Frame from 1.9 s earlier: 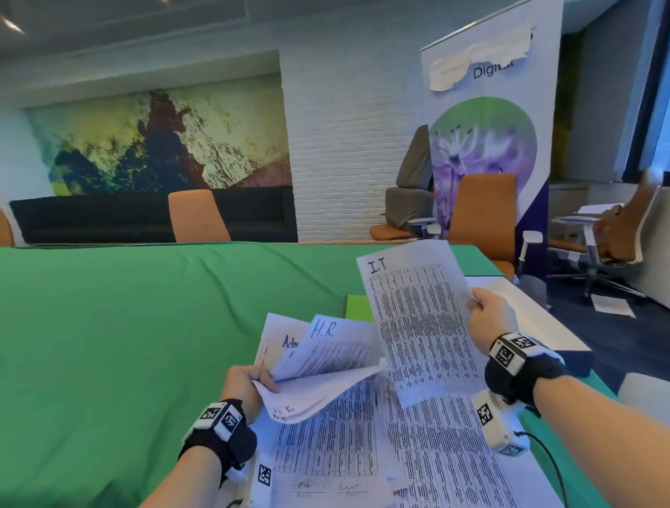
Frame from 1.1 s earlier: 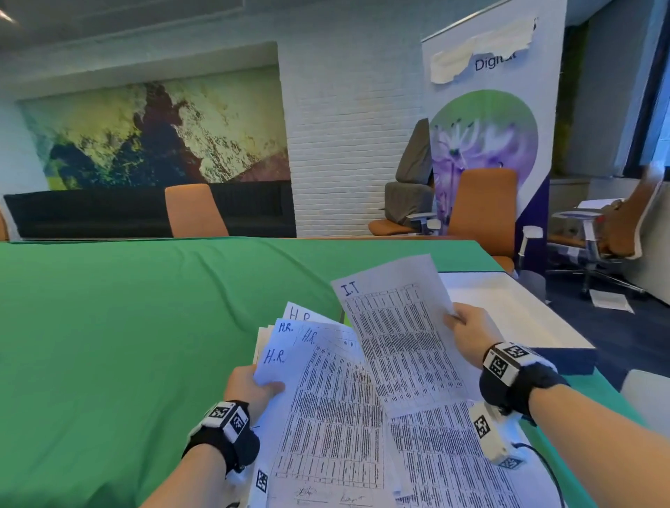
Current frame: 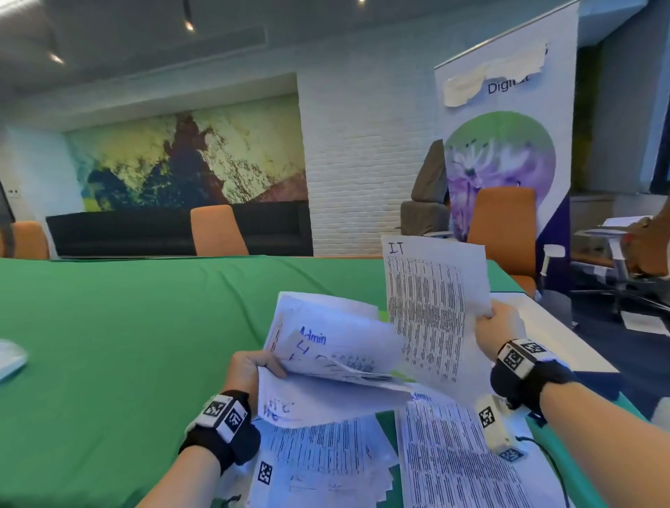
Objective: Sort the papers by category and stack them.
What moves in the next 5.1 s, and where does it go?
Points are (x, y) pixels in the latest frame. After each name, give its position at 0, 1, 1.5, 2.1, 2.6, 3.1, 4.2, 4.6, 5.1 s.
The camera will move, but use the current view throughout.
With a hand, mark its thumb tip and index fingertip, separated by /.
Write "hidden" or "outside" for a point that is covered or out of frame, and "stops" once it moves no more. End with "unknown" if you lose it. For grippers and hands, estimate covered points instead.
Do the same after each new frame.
stack of printed papers: (327, 393) (364, 373) (329, 364) (345, 341) (353, 361) (349, 369) (329, 400) (325, 407) (332, 408)
printed sheet marked IT: (434, 312) (444, 336) (426, 319) hidden hidden hidden hidden hidden hidden
printed sheet marked Admin: (461, 456) (461, 456) (461, 456) (461, 456) (461, 456) (477, 481) (458, 356) (427, 355) (430, 351)
left hand: (282, 378)/(288, 371) (307, 362)/(317, 354) (275, 343)/(266, 343) (294, 339)/(285, 321) (319, 345)/(309, 325) (310, 354)/(304, 337) (286, 380)/(284, 373) (283, 375)/(280, 369) (286, 389)/(300, 381)
right hand: (486, 318)/(479, 321) (476, 311)/(463, 305) (440, 305)/(430, 304) (368, 325)/(377, 306) (382, 349)/(391, 326) (466, 454)/(497, 406) (489, 291)/(482, 291) (461, 301)/(453, 295) (461, 300)/(453, 299)

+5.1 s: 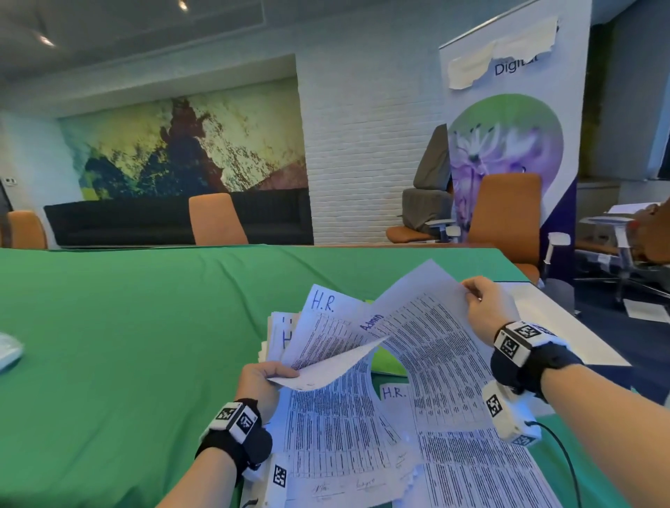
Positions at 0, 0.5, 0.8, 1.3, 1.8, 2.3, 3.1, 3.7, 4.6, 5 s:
stack of printed papers: (333, 403) (337, 404) (335, 403) (331, 400) (325, 382) (321, 378) (329, 410) (337, 413) (338, 449) (345, 411)
printed sheet marked Admin: (438, 348) (459, 345) (459, 326) (399, 303) (327, 244) hidden hidden hidden hidden hidden
printed sheet marked H.R.: (471, 463) (471, 463) (471, 463) (471, 463) (471, 463) (471, 463) (471, 463) (505, 495) (373, 385) (350, 403)
left hand: (285, 384)/(300, 376) (291, 385)/(293, 381) (287, 392)/(292, 386) (275, 386)/(277, 376) (268, 369)/(266, 365) (268, 368)/(269, 349) (285, 383)/(287, 369) (293, 381)/(290, 365) (278, 344)/(276, 370) (293, 373)/(290, 363)
right hand: (468, 291)/(460, 291) (494, 287)/(485, 283) (499, 279)/(495, 270) (414, 249)/(398, 248) (384, 257)/(375, 255) (379, 318)/(363, 317) (453, 440)/(489, 390) (487, 441)/(516, 400) (396, 319)/(390, 324) (380, 367)/(403, 344)

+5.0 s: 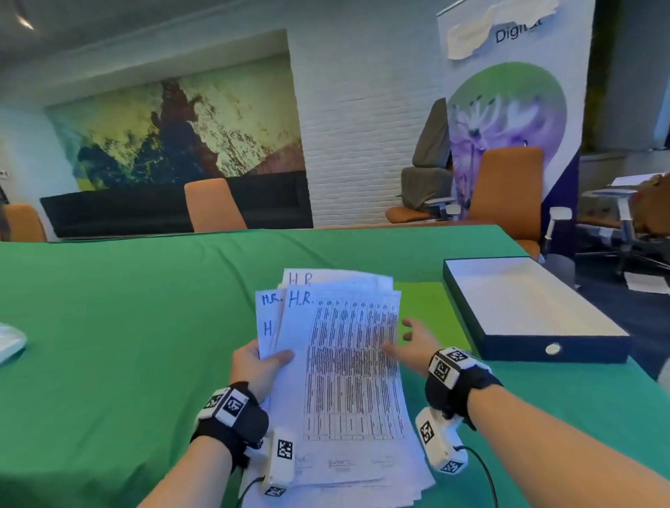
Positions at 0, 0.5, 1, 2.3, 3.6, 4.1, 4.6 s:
stack of printed papers: (343, 388) (383, 341) (520, 320) (534, 360) (567, 369) (571, 381) (581, 385)
left hand: (291, 353)/(288, 343) (316, 309)/(292, 282) (409, 289)/(390, 274) (404, 259)/(377, 243) (428, 244)/(421, 234) (434, 289)/(385, 234) (419, 271)/(409, 256)
right hand: (378, 345)/(401, 322) (394, 308)/(410, 299) (486, 291)/(483, 273) (510, 257)/(522, 218) (524, 245)/(521, 223) (512, 298)/(537, 247) (523, 273)/(509, 242)

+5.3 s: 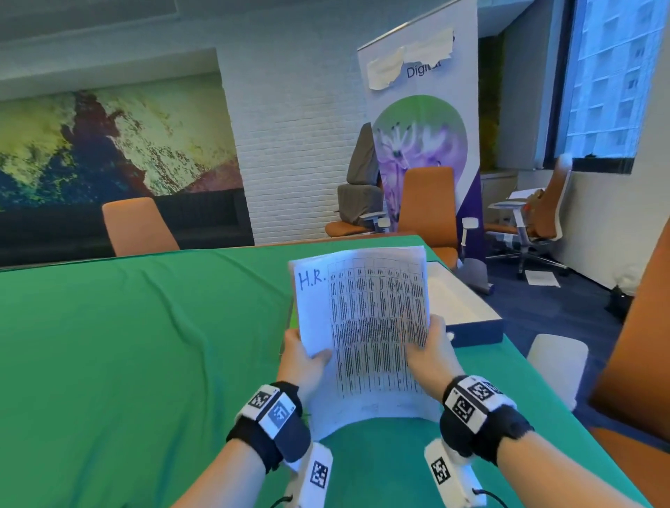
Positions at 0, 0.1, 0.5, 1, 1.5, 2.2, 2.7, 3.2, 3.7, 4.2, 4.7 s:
stack of printed papers: (366, 335) (370, 340) (379, 354) (395, 426) (387, 380) stops
bundle of H.R. sheets: hidden hidden hidden hidden hidden hidden (393, 428) (397, 434) (407, 432) (420, 439) (425, 425)
left hand: (329, 345)/(311, 328) (326, 358)/(314, 339) (328, 356)/(323, 345) (326, 390)/(318, 387) (343, 378)/(322, 361) (332, 350)/(335, 353) (336, 344)/(331, 345) (336, 349)/(339, 374) (331, 380)/(328, 374) (341, 392)/(330, 359) (326, 369)/(320, 367)
right hand: (410, 342)/(414, 323) (418, 354)/(418, 338) (431, 367)/(432, 362) (425, 383)/(427, 363) (405, 391)/(401, 375) (408, 401)/(400, 350) (400, 361)/(400, 357) (419, 363)/(417, 364) (417, 359)/(416, 360) (419, 355)/(416, 355) (420, 349)/(413, 347)

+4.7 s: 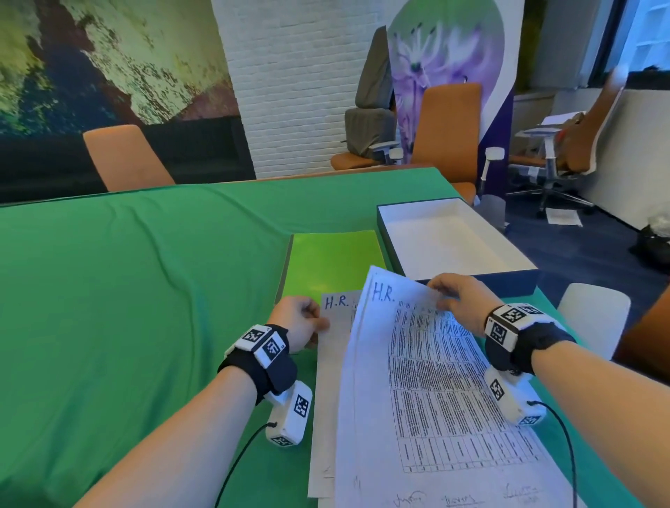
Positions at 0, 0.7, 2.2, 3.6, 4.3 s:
bundle of H.R. sheets: (440, 390) (437, 394) (433, 373) (396, 332) (385, 264)
left hand: (326, 324)/(319, 322) (339, 349)/(330, 332) (333, 333)/(328, 328) (330, 287)/(331, 279) (336, 249)/(305, 225)
right hand: (438, 304)/(430, 302) (462, 296)/(449, 300) (445, 285)/(438, 285) (434, 243)/(445, 203) (431, 251)/(448, 192)

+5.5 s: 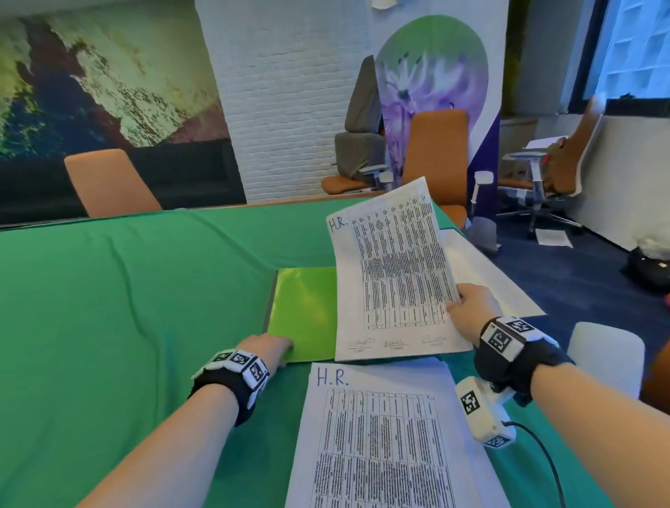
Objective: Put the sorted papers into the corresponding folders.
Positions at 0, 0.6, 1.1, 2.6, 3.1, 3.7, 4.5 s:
stack of printed papers: (385, 440) (385, 440) (385, 440) (385, 440) (385, 440) (385, 440) (397, 460)
bundle of H.R. sheets: (396, 274) (403, 263) (388, 263) (340, 355) hidden hidden hidden
plain green folder: (312, 312) (311, 310) (300, 314) (300, 312) (236, 313) (177, 351) (167, 363)
left hand: (282, 360)/(288, 343) (264, 351)/(284, 341) (275, 347)/(278, 347) (255, 344)/(243, 333) (183, 347)/(170, 333) (214, 381)/(207, 374) (319, 442)/(309, 428)
right hand: (451, 302)/(439, 301) (458, 296)/(448, 290) (442, 291)/(434, 286) (377, 290)/(382, 305) (339, 336)/(342, 324) (348, 367)/(349, 355) (418, 427)/(425, 372)

